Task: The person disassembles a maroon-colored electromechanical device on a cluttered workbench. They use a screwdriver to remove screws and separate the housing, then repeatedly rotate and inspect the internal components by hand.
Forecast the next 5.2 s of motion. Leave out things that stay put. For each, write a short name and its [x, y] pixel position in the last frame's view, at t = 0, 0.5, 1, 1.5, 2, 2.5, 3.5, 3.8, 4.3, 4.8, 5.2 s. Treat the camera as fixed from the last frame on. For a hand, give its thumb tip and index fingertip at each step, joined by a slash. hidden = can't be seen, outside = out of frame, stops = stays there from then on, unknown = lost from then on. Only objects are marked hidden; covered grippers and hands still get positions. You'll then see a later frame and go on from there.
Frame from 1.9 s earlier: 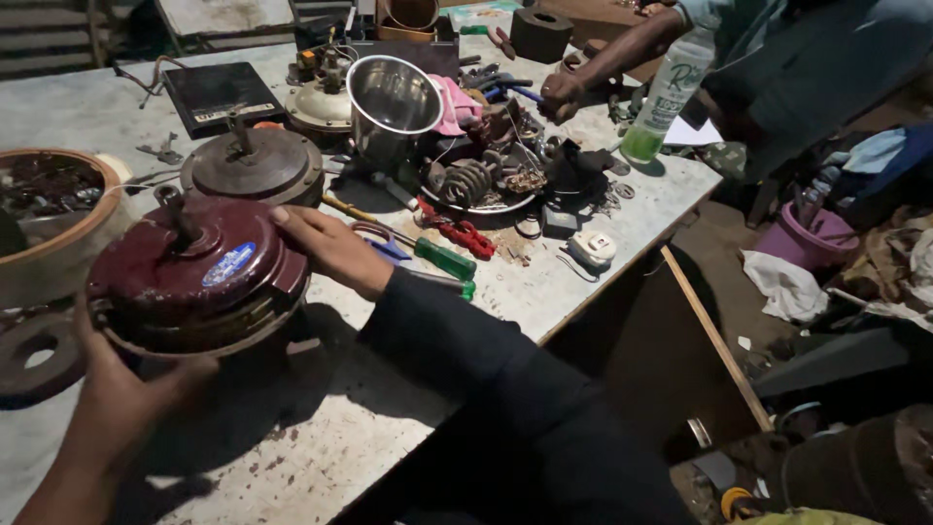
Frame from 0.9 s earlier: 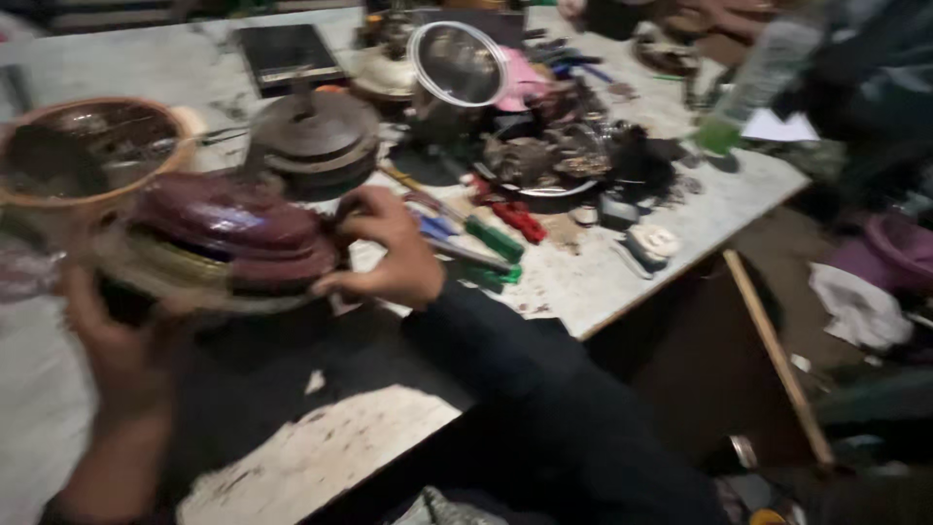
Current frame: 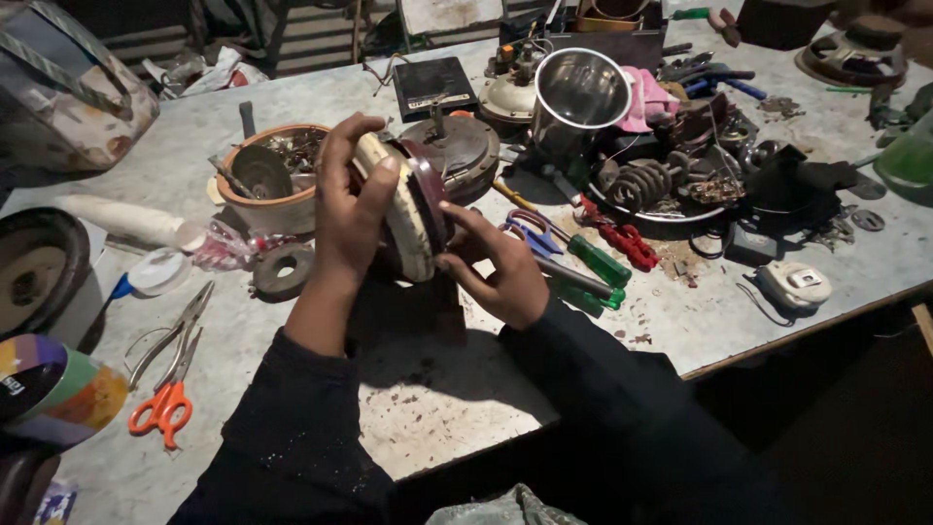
maroon ceiling fan motor: [405, 207] [394, 206] [384, 194] [391, 198] [376, 205] [384, 205] [403, 206] [396, 208] [399, 203] [391, 211] [383, 211]
claw hammer: [548, 265] [503, 254] [520, 222] [486, 272] [494, 274] [525, 262] [540, 271] [542, 264] [648, 197] [739, 157] [754, 161]
left hand: [393, 167]/[376, 119] [429, 277]/[319, 130] [422, 268]/[316, 139] [402, 266]/[333, 142] [411, 268]/[314, 146] [434, 271]/[314, 148] [407, 172]/[392, 115] [374, 158]/[382, 118] [372, 156]/[391, 138] [357, 148]/[379, 138] [320, 139]/[370, 133]
right hand: [443, 261]/[446, 201] [524, 287]/[527, 254] [550, 259]/[552, 222] [532, 358]/[536, 290] [535, 375]/[534, 301] [578, 338]/[565, 280] [578, 343]/[562, 282] [579, 342]/[567, 282] [633, 300]/[654, 238] [652, 278]/[707, 231] [615, 273]/[667, 224]

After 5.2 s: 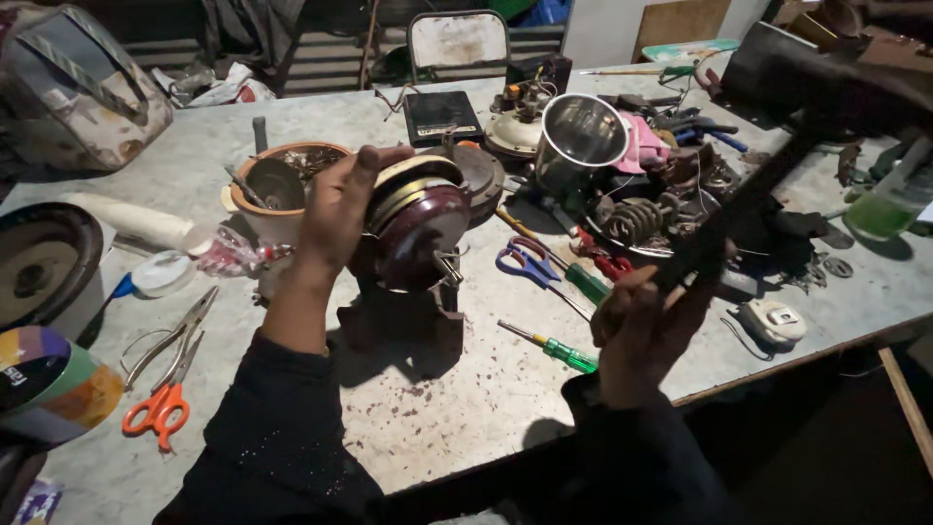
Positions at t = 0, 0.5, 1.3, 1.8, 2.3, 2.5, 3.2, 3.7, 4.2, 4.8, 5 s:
maroon ceiling fan motor: [413, 223] [413, 214] [431, 220] [433, 215] [432, 202] [431, 210] [421, 206] [418, 209] stops
claw hammer: [746, 197] [570, 233] [535, 261] [526, 255] [534, 251] [537, 255] [594, 231] [555, 208] [560, 209] [544, 226] [534, 255]
left hand: [367, 154]/[405, 153] [393, 161]/[398, 148] [408, 152]/[428, 142] [443, 259]/[389, 211] [424, 250]/[392, 255] [423, 230]/[394, 251] [417, 234]/[389, 264] [418, 235]/[390, 269] [417, 246]/[389, 276] [415, 254]/[392, 264] [414, 255]/[392, 264]
right hand: [620, 292]/[668, 250] [561, 300]/[572, 266] [545, 319]/[554, 283] [540, 320]/[551, 281] [543, 313]/[555, 276] [544, 314]/[556, 278] [600, 312]/[615, 265] [602, 282]/[599, 240] [596, 273]/[589, 237] [560, 299]/[579, 255] [546, 321]/[564, 276]

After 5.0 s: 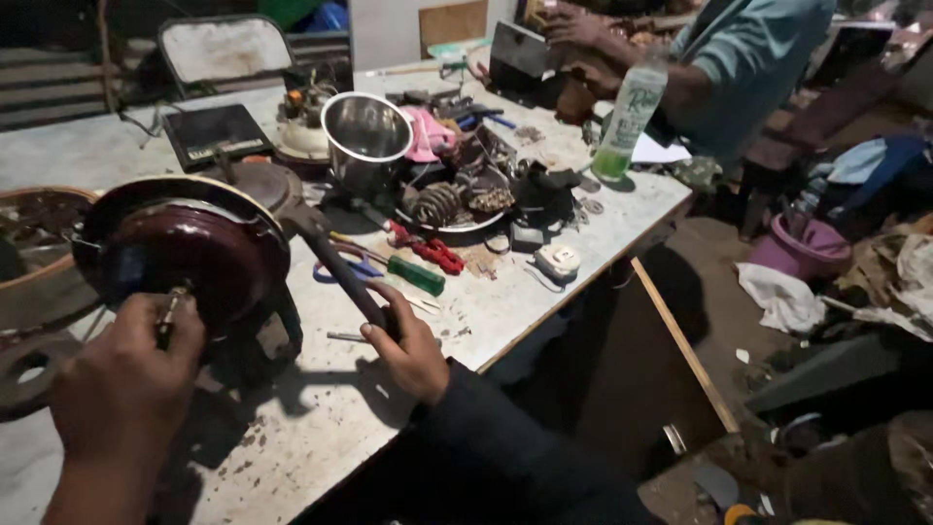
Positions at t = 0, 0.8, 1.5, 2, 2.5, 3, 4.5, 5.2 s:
maroon ceiling fan motor: [185, 260] [194, 261] [200, 261] [203, 254] [200, 257] [201, 257] [204, 252] [184, 260]
claw hammer: [338, 270] [374, 262] [362, 267] [347, 278] [350, 275] [338, 286] [243, 267] outside
left hand: [191, 305]/[167, 323] [133, 325]/[132, 328] [153, 315]/[128, 321] [165, 308]/[134, 326] [163, 304]/[130, 330] [161, 301]/[140, 328] [159, 296]/[151, 314] [136, 300]/[139, 316]
right hand: [367, 330]/[374, 282] [385, 316]/[390, 279] [379, 323]/[387, 283] [368, 331]/[376, 286] [372, 331]/[380, 285] [369, 342]/[377, 293] [316, 330]/[263, 280] [289, 454]/[199, 477]

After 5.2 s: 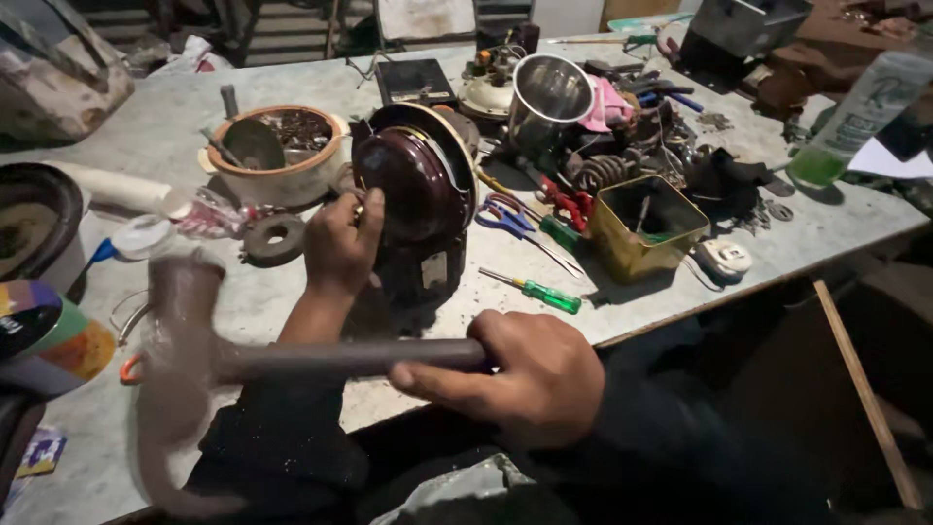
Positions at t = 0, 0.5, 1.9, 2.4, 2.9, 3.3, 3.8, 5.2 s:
maroon ceiling fan motor: [413, 176] [423, 179] [413, 185] [424, 177] [418, 185] [430, 203] [433, 194] [433, 176]
claw hammer: [328, 360] [403, 212] [513, 233] [524, 239] [551, 261] [551, 261] [551, 261] [516, 245]
left hand: [378, 198]/[372, 213] [376, 206]/[370, 223] [377, 209]/[373, 221] [393, 212]/[382, 194] [389, 208]/[377, 189] [383, 194]/[380, 197] [408, 175]/[382, 156] [399, 179]/[398, 173]
right hand: [475, 340]/[425, 326] [480, 301]/[455, 254] [545, 282]/[522, 248] [493, 261]/[493, 218] [480, 212]/[472, 197] [490, 178]/[483, 160] [475, 205]/[479, 156] [538, 273]/[547, 251]

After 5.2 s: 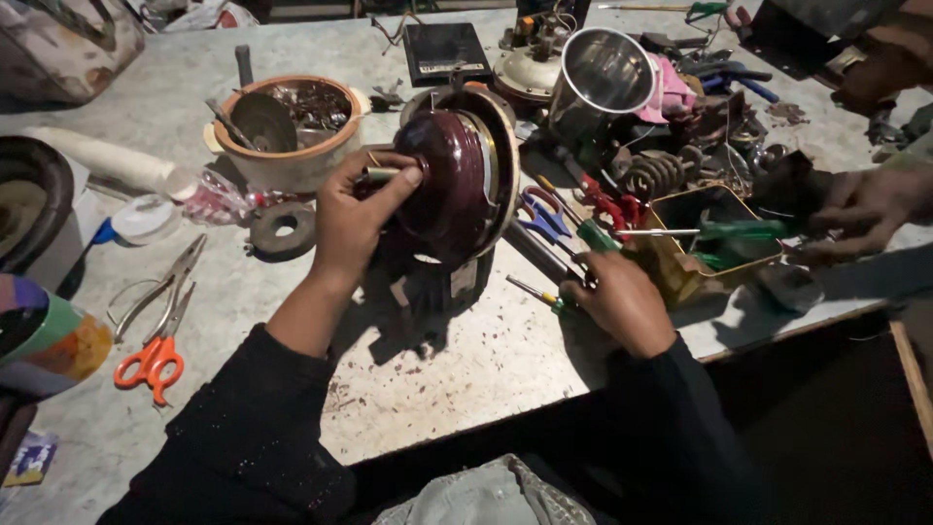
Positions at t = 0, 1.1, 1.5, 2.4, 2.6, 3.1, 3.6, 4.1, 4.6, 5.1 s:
maroon ceiling fan motor: [452, 175] [444, 181] [440, 177] [424, 176] [407, 181] [404, 179] [407, 186] [420, 175] [424, 174] [458, 202]
claw hammer: [545, 257] [561, 229] [571, 243] [669, 280] [731, 191] [703, 188] [577, 223] [537, 262] [606, 249] [606, 249]
left hand: [410, 177]/[409, 169] [400, 159]/[401, 161] [399, 158]/[400, 156] [403, 159]/[401, 151] [396, 162]/[398, 158] [402, 164]/[402, 151] [414, 173]/[410, 153] [423, 199]/[416, 188] [387, 209]/[388, 197] [392, 207]/[395, 188]
right hand: [567, 288]/[580, 262] [595, 322]/[606, 241] [605, 341]/[619, 261] [644, 322]/[665, 254] [708, 320]/[771, 205] [667, 304]/[724, 210] [591, 310]/[595, 225] [568, 294]/[549, 253] [520, 158]/[500, 139] [492, 271]/[460, 193]

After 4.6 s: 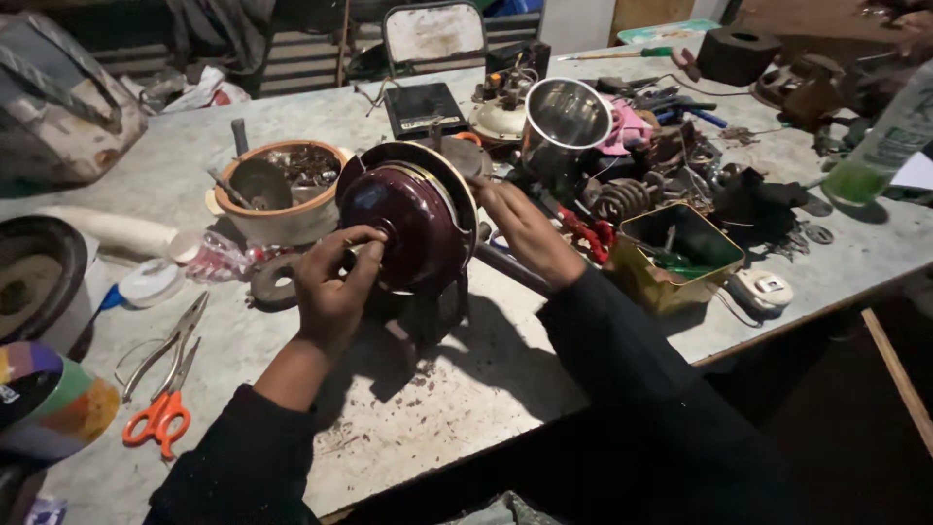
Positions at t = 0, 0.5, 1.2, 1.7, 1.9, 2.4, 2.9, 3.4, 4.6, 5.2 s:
maroon ceiling fan motor: [407, 217] [438, 241] [439, 236] [422, 231] [427, 232] [433, 224] [442, 220] [423, 224] [429, 219] [421, 217]
left hand: [374, 248]/[375, 238] [379, 247]/[381, 231] [393, 237]/[381, 210] [367, 227]/[366, 219] [368, 232]/[371, 217] [379, 244]/[381, 246] [389, 244]/[379, 219] [391, 247]/[371, 202] [437, 290]/[399, 176] [433, 285]/[383, 171]
right hand: [490, 201]/[473, 186] [473, 304]/[441, 235] [467, 247]/[451, 224] [457, 247]/[461, 177] [455, 287]/[460, 180] [485, 222]/[456, 179] [497, 217]/[458, 174] [469, 264]/[453, 181] [485, 251]/[466, 182] [458, 255]/[460, 180]

